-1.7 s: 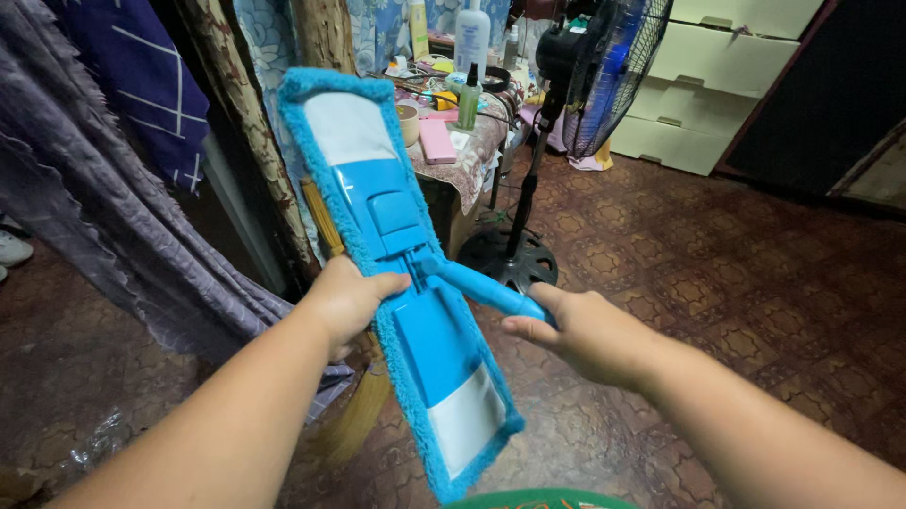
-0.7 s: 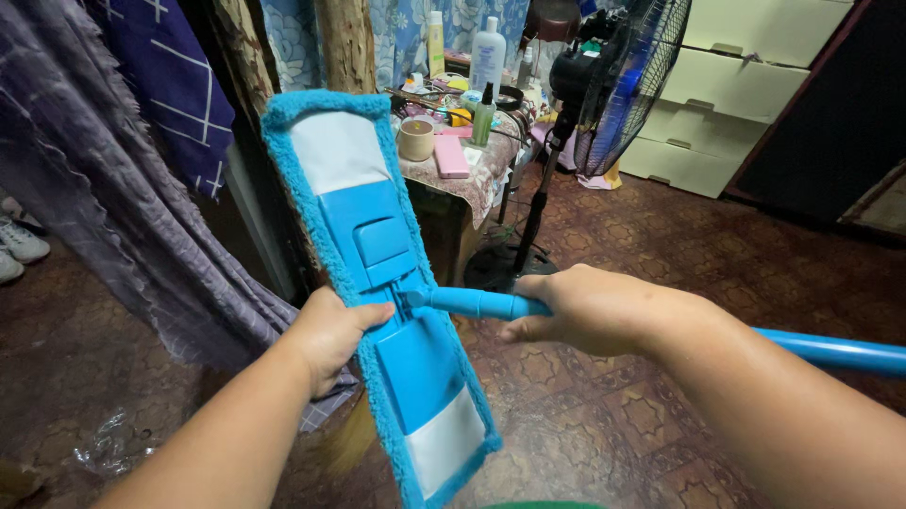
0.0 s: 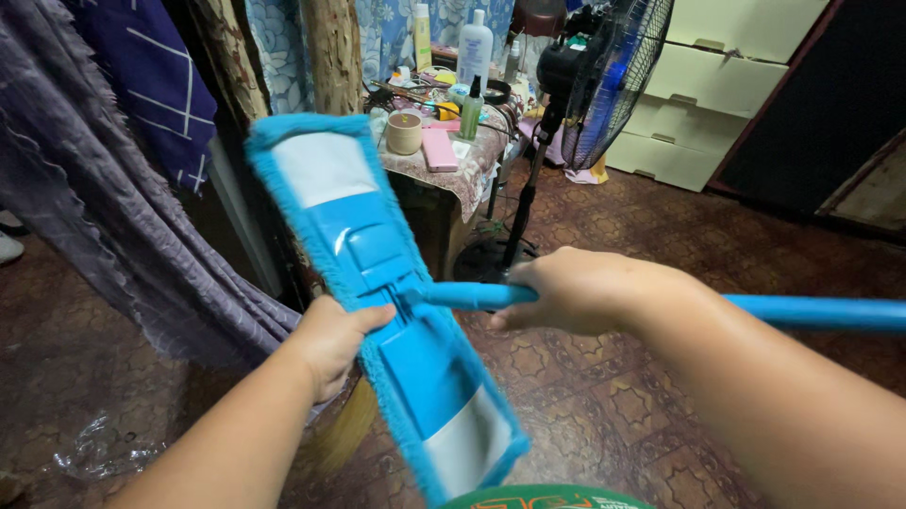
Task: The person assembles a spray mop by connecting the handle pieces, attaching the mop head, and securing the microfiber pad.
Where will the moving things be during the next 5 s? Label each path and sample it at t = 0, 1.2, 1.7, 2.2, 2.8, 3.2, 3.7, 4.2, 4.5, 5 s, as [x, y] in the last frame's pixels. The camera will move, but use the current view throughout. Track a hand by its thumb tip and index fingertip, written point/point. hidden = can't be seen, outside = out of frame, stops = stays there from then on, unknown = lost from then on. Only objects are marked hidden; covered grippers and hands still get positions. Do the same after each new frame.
blue flat mop with microfiber pad: [432, 294] [431, 299] [435, 296] [435, 290] [393, 263] [413, 287] [411, 295] [422, 256] [423, 255] [462, 284]
left hand: [394, 308]/[401, 297] [373, 231]/[367, 230] [372, 230]/[368, 221] [384, 265]/[377, 248] [294, 227]/[293, 213] [206, 288]/[227, 282] [210, 318]/[233, 312] [376, 297]/[382, 291] [381, 298]/[384, 296] [446, 314]/[446, 258]
right hand: [493, 331]/[518, 308] [481, 337]/[497, 311] [481, 333]/[504, 309] [475, 323]/[494, 295] [518, 348]/[527, 340] [548, 344]/[553, 320] [552, 345]/[555, 316] [537, 311]/[563, 323] [539, 315]/[566, 328] [551, 330]/[568, 310]

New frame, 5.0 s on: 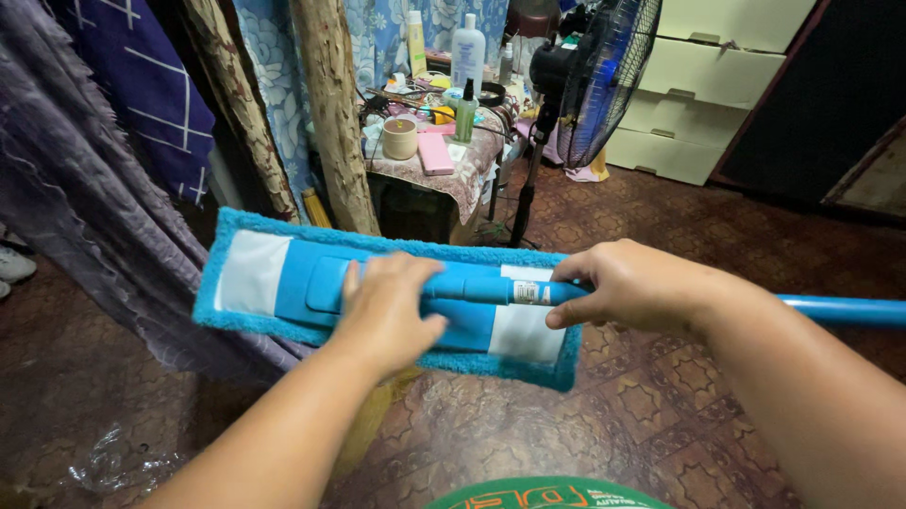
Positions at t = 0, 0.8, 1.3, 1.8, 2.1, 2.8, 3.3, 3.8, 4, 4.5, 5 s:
blue flat mop with microfiber pad: [453, 286] [455, 318] [464, 284] [497, 257] [501, 264] [468, 271] [458, 277] [461, 265] [458, 273] [457, 287] [483, 281]
left hand: [438, 317]/[436, 260] [438, 337]/[432, 321] [463, 316]/[442, 303] [500, 286]/[480, 280] [515, 296]/[506, 309] [477, 304]/[469, 310] [469, 307]/[459, 304] [459, 297]/[444, 287] [427, 321]/[413, 304] [306, 398]/[296, 388] [331, 388]/[320, 371]
right hand: [544, 329]/[560, 308] [542, 360]/[558, 335] [486, 287]/[488, 300] [512, 174]/[525, 199] [517, 161]/[515, 183] [509, 213]/[513, 220] [454, 238]/[470, 222] [562, 155]/[575, 150] [617, 138]/[624, 136] [714, 104]/[735, 102] [735, 112]/[756, 109]

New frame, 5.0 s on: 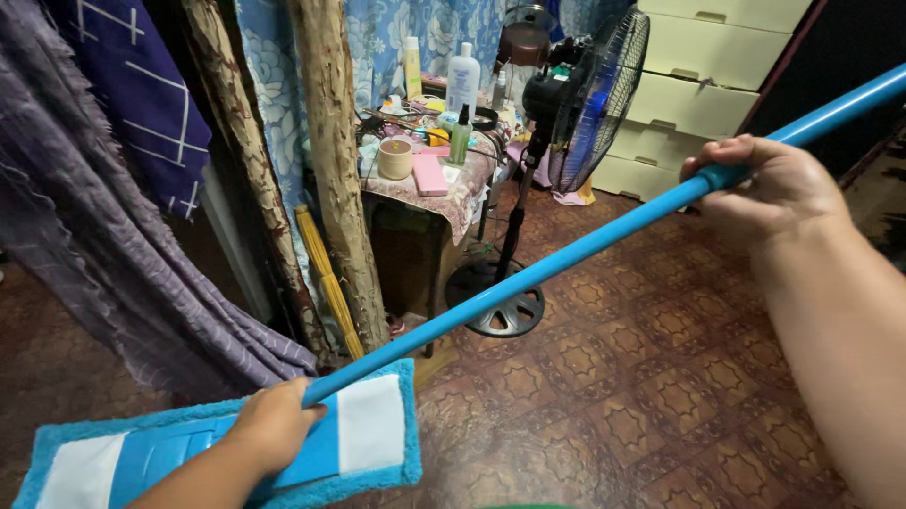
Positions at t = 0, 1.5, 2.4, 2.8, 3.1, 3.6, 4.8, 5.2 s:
blue flat mop with microfiber pad: [481, 301] [620, 341] [668, 344] [693, 350] [783, 349] [782, 400] [758, 410] [770, 410]
left hand: [324, 410]/[313, 393] [687, 260]/[664, 208] [730, 286]/[737, 268] [736, 301]/[739, 290] [737, 365]/[759, 349] [600, 386]/[610, 378] [638, 421]/[638, 408] [633, 411]/[637, 397]
right hand: [718, 145]/[736, 143] [600, 304]/[599, 297] [672, 294]/[665, 284] [715, 306]/[712, 293] [800, 321]/[812, 312] [844, 378]/[850, 363] [765, 402]/[767, 388] [780, 399]/[782, 388]

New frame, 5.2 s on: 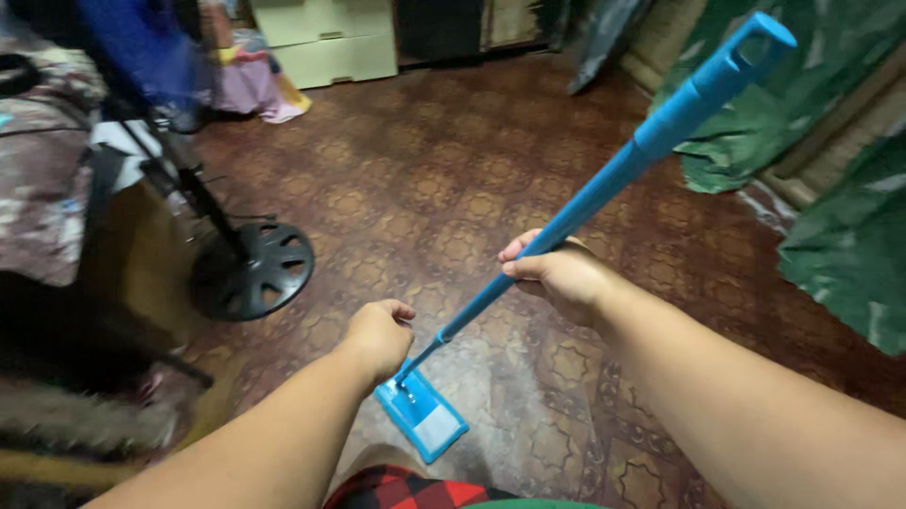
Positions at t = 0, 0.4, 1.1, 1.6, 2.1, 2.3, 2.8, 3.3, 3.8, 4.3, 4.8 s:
blue flat mop with microfiber pad: [503, 283] [485, 230] [461, 222] [462, 226] [459, 231] [460, 229] [465, 226] [465, 234] [463, 245] [454, 250] [459, 264]
left hand: [404, 334]/[410, 315] [429, 297]/[431, 270] [472, 236]/[458, 232] [470, 243]/[456, 240] [465, 252]/[464, 241] [465, 249]/[464, 240] [478, 238]/[476, 236] [479, 262]/[469, 255] [466, 274]/[463, 279] [466, 262]/[463, 270] [479, 271]/[472, 266]
right hand: [507, 269]/[507, 257] [499, 184]/[502, 180] [462, 185]/[465, 182] [461, 194]/[464, 192] [462, 197]/[464, 192] [463, 191]/[467, 187] [454, 180]/[465, 194] [458, 184]/[479, 200] [466, 187]/[486, 199] [440, 228]/[448, 229] [439, 238]/[455, 238]

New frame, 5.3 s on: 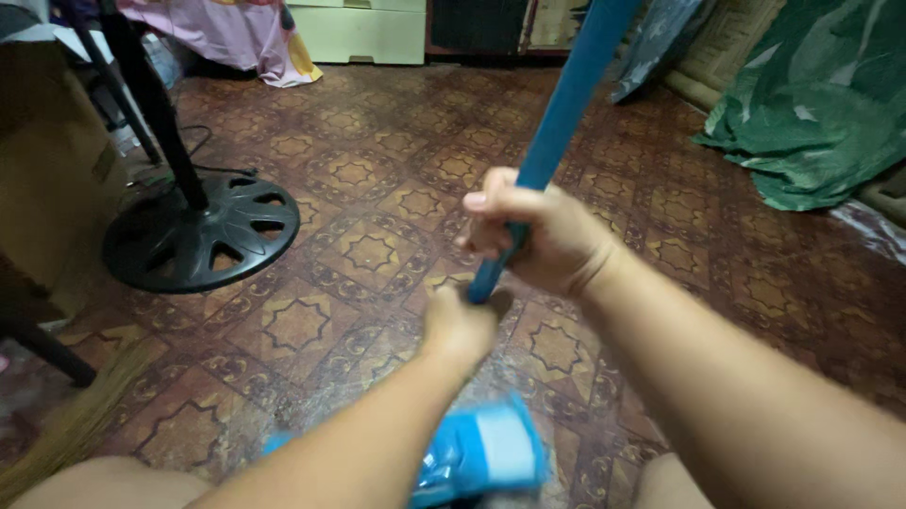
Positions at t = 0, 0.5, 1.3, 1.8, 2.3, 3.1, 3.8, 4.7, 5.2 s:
blue flat mop with microfiber pad: [487, 277] [488, 260] [470, 288] [472, 291] [477, 290] [540, 234] [537, 216] [522, 210] [570, 156]
left hand: [500, 297]/[488, 305] [497, 301]/[484, 317] [484, 308]/[488, 317] [484, 310]/[486, 322] [494, 309]/[491, 320] [513, 319]/[502, 334] [498, 319]/[490, 330] [525, 253]/[512, 230] [586, 180]/[568, 207]
right hand: [467, 203]/[502, 215] [484, 192]/[486, 200] [449, 257]/[449, 263] [453, 257]/[453, 266] [471, 239]/[466, 248] outside/[710, 1] outside/[648, 29] outside/[609, 1] outside/[635, 43]

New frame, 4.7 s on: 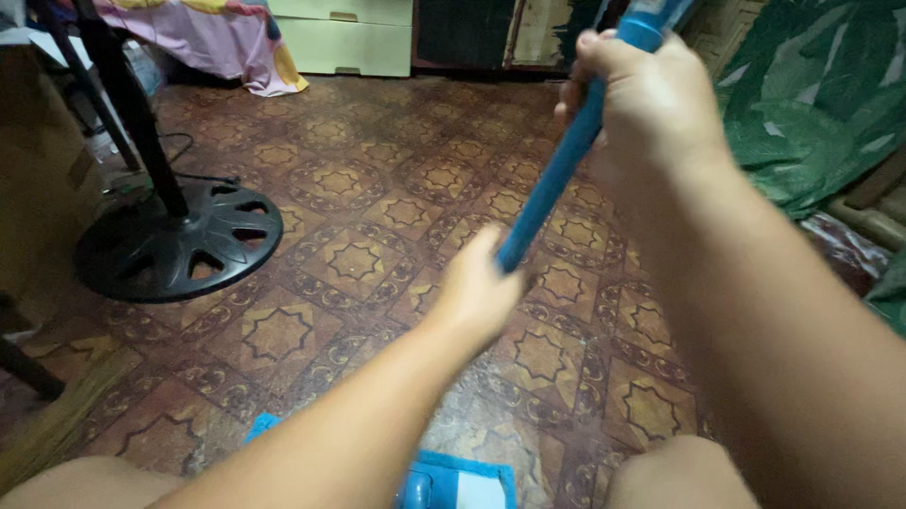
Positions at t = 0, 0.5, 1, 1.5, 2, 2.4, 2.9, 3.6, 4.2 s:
blue flat mop with microfiber pad: [524, 230] [569, 180] [552, 157] [558, 164] [500, 157] [502, 166] [515, 160] [583, 10] [493, 275]
left hand: [528, 272]/[514, 249] [586, 202]/[569, 227] [554, 180]/[547, 206] [572, 198]/[556, 224] [524, 177]/[518, 207] [533, 181]/[527, 193] [537, 181]/[524, 208] [620, 30]/[594, 38] [582, 154]/[561, 150]
right hand: [594, 29]/[603, 33] [602, 25]/[629, 73] [592, 29]/[594, 43] [577, 4]/[600, 54] [536, 59]/[547, 49] [493, 13]/[519, 46] [525, 10]/[552, 61] outside outside

